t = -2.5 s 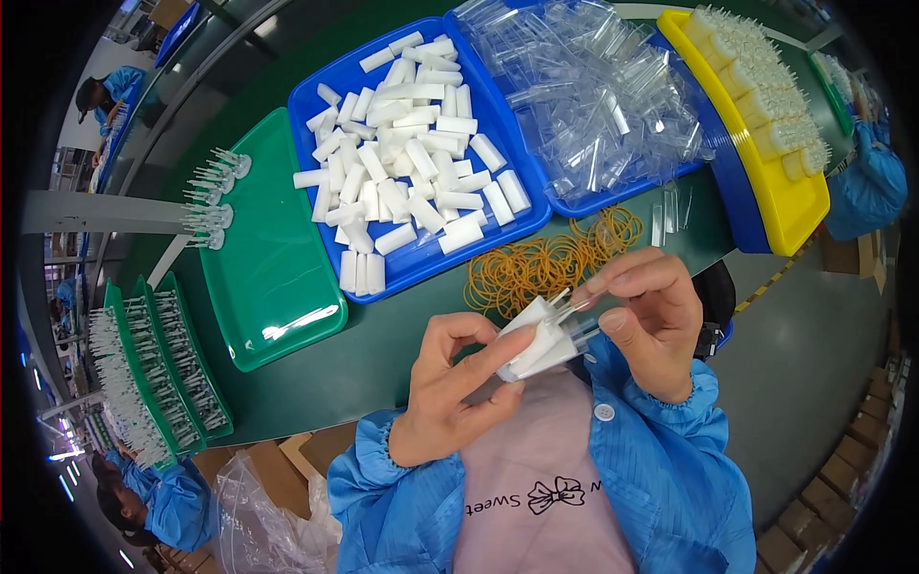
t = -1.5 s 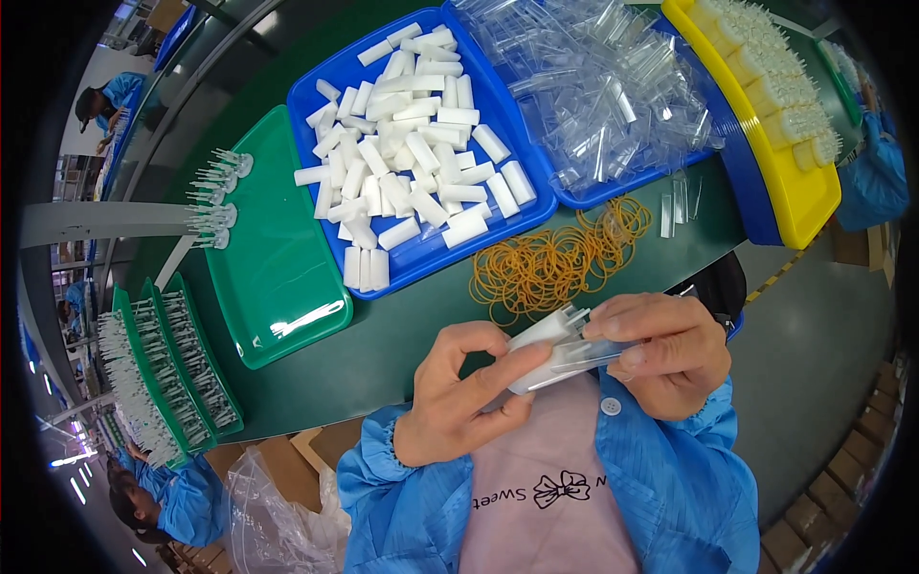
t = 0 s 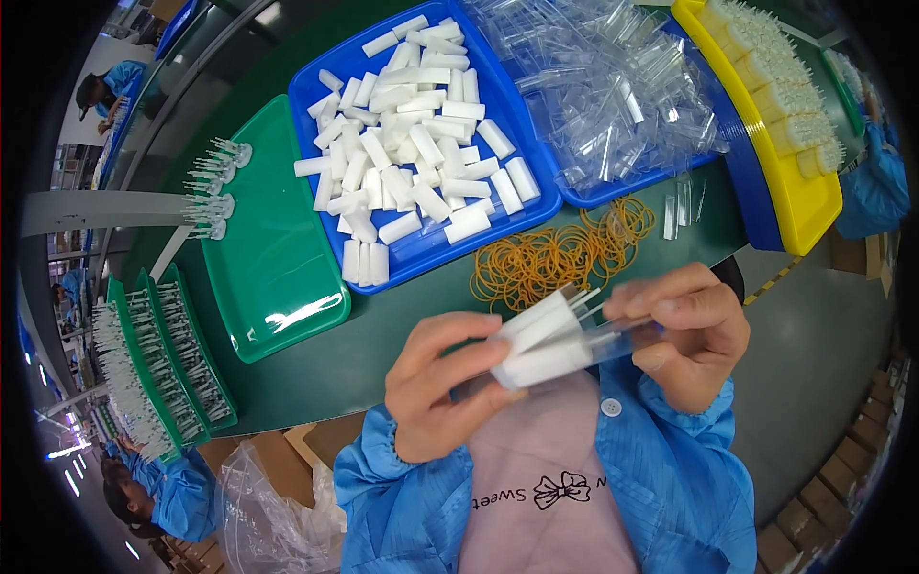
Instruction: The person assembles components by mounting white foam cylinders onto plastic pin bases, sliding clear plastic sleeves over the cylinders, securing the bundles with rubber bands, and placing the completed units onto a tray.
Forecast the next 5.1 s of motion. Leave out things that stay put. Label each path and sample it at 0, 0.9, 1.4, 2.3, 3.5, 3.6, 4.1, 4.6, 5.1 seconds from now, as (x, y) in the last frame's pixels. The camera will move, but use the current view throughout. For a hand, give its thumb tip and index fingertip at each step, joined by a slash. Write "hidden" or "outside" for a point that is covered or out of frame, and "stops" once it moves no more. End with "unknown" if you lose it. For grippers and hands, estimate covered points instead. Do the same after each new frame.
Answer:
white foam cylinder bundle on pin base: (543, 342) (539, 331) (545, 344) (468, 281) (535, 332) (530, 330) (543, 340) stops
clear plastic sleeve: (620, 339) (592, 338) (557, 361) hidden hidden hidden hidden hidden hidden
clear plastic sleeve: hidden hidden hidden (621, 220) (612, 313) (608, 319) (619, 325) (597, 328) (589, 338)
left hand: (519, 385)/(500, 346) (510, 378)/(493, 306) (521, 394)/(503, 329) (433, 320)/(435, 260) (515, 377)/(509, 330) (512, 380)/(515, 334) (518, 386)/(545, 350) (520, 384)/(526, 341) (514, 387)/(528, 338)
right hand: (632, 363)/(651, 317) (601, 348)/(625, 333) (575, 374)/(593, 354) (635, 243)/(641, 221) (628, 293)/(612, 289) (629, 297)/(614, 293) (632, 310)/(618, 299) (624, 307)/(605, 296) (614, 319)/(617, 294)

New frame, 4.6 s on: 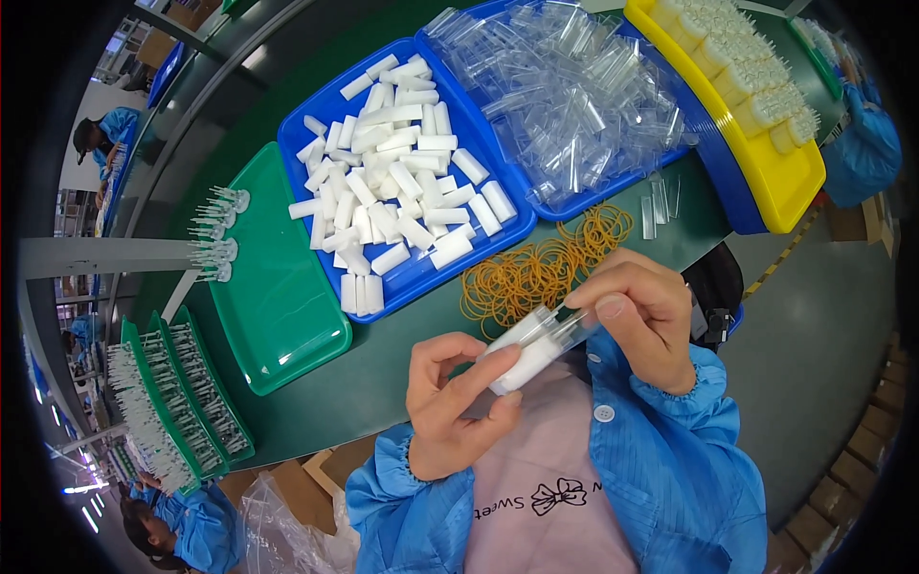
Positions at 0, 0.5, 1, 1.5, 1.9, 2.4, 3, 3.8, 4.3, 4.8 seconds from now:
white foam cylinder bundle on pin base: (523, 352) (529, 349) (491, 348) (486, 354) (478, 331) (492, 327) (514, 336) (517, 359) (523, 361) (529, 352)
clear plastic sleeve: (572, 331) (565, 342) (539, 346) (519, 353) (519, 315) (538, 339) hidden hidden hidden hidden
left hand: (511, 393)/(509, 351) (506, 396)/(512, 348) (497, 370)/(487, 344) (486, 361)/(480, 335) (485, 352)/(477, 329) (452, 394)/(440, 283) (508, 374)/(516, 291) (477, 304)/(537, 304) (487, 303)/(544, 304) (545, 392)/(554, 312)
right hand: (594, 308)/(577, 301) (587, 321)/(586, 297) (553, 327)/(554, 310) (534, 360)/(537, 326) (545, 297)/(537, 281) (564, 358)/(565, 331) (521, 396)/(523, 290) (523, 393)/(478, 303) (528, 391)/(482, 306) (564, 399)/(540, 254)

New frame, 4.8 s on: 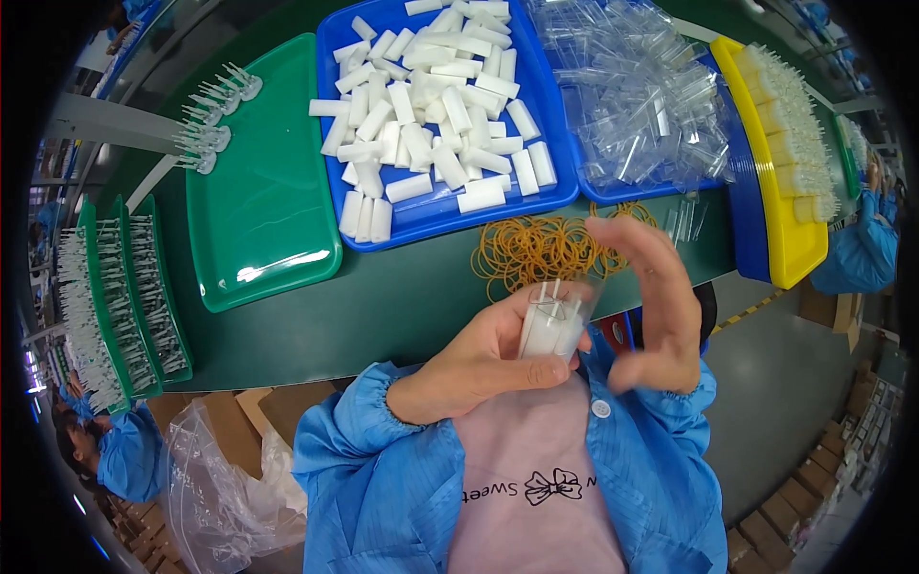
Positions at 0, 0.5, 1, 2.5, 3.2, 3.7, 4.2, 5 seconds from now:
white foam cylinder bundle on pin base: (551, 324) (550, 327) (551, 331) (534, 316) (528, 323) (523, 317) (509, 300) (488, 294)
clear plastic sleeve: hidden (586, 320) (593, 322) (575, 319) (561, 312) (550, 285) (528, 248) hidden
left hand: (570, 371)/(577, 291) (566, 370)/(582, 301) (565, 377)/(583, 301) (547, 358)/(566, 291) (543, 342)/(559, 317) (505, 288)/(552, 297) (455, 257)/(532, 258) (435, 251)/(508, 249)
right hand: (590, 381)/(612, 225) (600, 320)/(596, 297) (614, 307)/(604, 297) (589, 304)/(589, 291) (575, 287)/(576, 280) (555, 256)/(560, 256) (523, 346)/(533, 209) (500, 346)/(483, 271)

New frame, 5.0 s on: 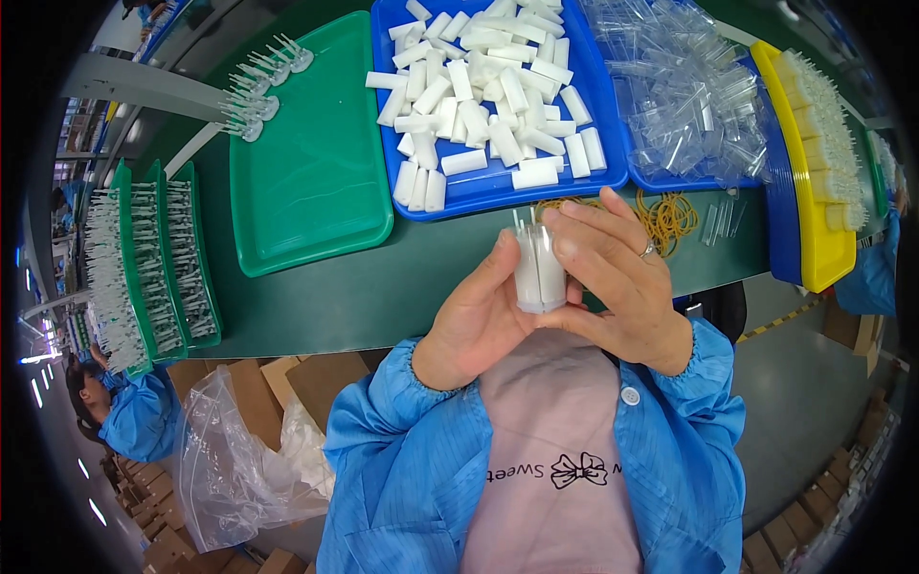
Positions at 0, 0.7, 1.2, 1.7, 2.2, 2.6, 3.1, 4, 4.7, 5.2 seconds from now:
white foam cylinder bundle on pin base: (540, 268) (395, 264) (488, 285) (552, 276) (491, 260) (495, 277) (532, 288) (536, 286) (565, 266) (561, 331)
yellow rubber band: hidden hidden hidden (583, 282) (545, 306) (548, 282) (528, 286) (527, 284) (580, 285) (565, 359)
left hand: (490, 223)/(560, 227) (428, 255)/(416, 221) (534, 307)/(501, 221) (563, 282)/(548, 255) (535, 306)/(526, 252) (425, 235)/(520, 216) (562, 313)/(531, 203) (541, 304)/(539, 253) (568, 345)/(495, 217) (544, 396)/(495, 284)
right hand: (547, 322)/(540, 242) (570, 238)/(570, 227) (556, 231)/(553, 224) (571, 246)/(571, 242) (570, 332)/(571, 308) (600, 285)/(559, 216) (538, 319)/(537, 281) (543, 310)/(544, 272) (558, 320)/(594, 286) (581, 401)/(579, 247)

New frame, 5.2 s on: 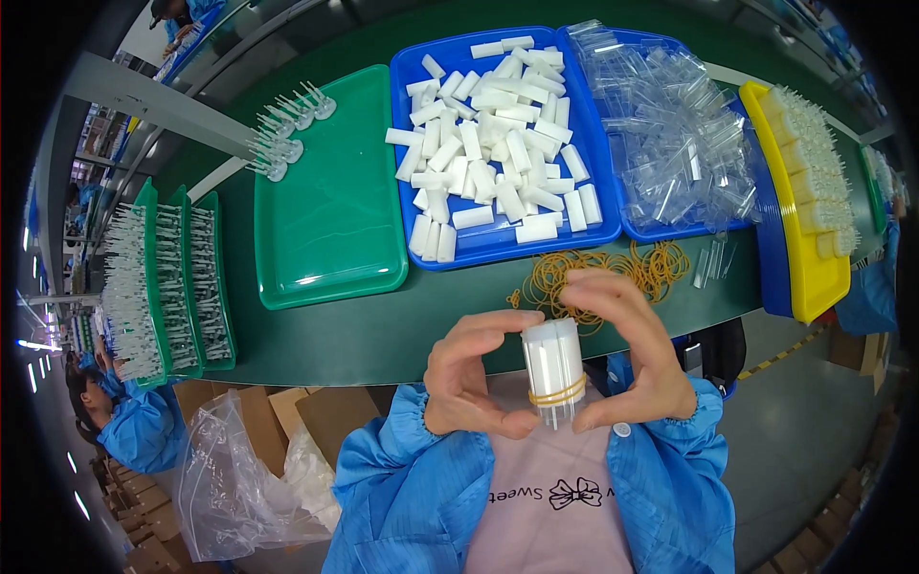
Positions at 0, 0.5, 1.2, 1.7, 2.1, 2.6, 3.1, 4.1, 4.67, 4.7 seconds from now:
white foam cylinder bundle on pin base: (554, 370) (571, 378) (559, 348) (538, 354) (540, 361) (524, 350) (535, 332) (541, 318) (639, 303) (677, 299)
yellow rubber band: (557, 395) (571, 405) (555, 368) (534, 371) (544, 374) (525, 361) (537, 349) (547, 326) (638, 299) (673, 297)
left hand: (540, 428)/(497, 329) (550, 433)/(530, 341) (528, 390)/(498, 254) (524, 344)/(526, 277) (529, 389)/(545, 306) (488, 333)/(543, 299) (530, 330)/(532, 277) (507, 301)/(531, 264) (536, 317)/(539, 277) (524, 315)/(531, 278)
right hand: (572, 433)/(571, 297) (562, 425)/(571, 336) (561, 407)/(575, 299) (539, 391)/(552, 318) (543, 402)/(550, 323) (541, 408)/(549, 303) (541, 375)/(546, 309) (540, 376)/(555, 292) (612, 333)/(646, 271) (655, 325)/(694, 270)

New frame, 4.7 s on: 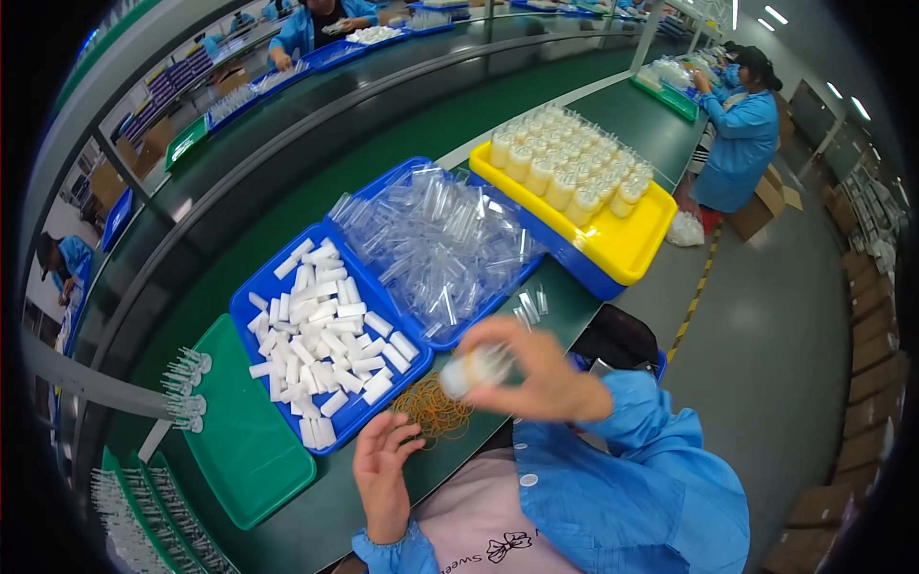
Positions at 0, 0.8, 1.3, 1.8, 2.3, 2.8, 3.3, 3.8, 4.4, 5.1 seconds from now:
white foam cylinder bundle on pin base: (475, 372) (618, 201) (617, 205) (627, 207) (460, 388) (429, 447) (438, 464) (445, 466) (446, 464) (444, 455)
yellow rubber band: (470, 373) hidden hidden hidden (468, 380) (433, 444) (448, 461) (457, 463) (458, 460) (453, 451)
left hand: (391, 447)/(386, 420) (331, 464)/(335, 454) (313, 471)/(317, 460) (322, 466)/(327, 457) (476, 439)/(457, 423) (466, 470)/(408, 419) (466, 484)/(435, 441) (472, 486)/(446, 444) (476, 484)/(446, 447) (469, 474)/(449, 447)
right hand: (474, 398)/(468, 346) (615, 210)/(624, 180) (639, 208)/(641, 196) (640, 210)/(644, 207) (500, 375)/(509, 367) (508, 512)/(510, 456) (523, 505)/(526, 462) (526, 495)/(541, 456) (517, 492)/(530, 459) (508, 484)/(517, 461)

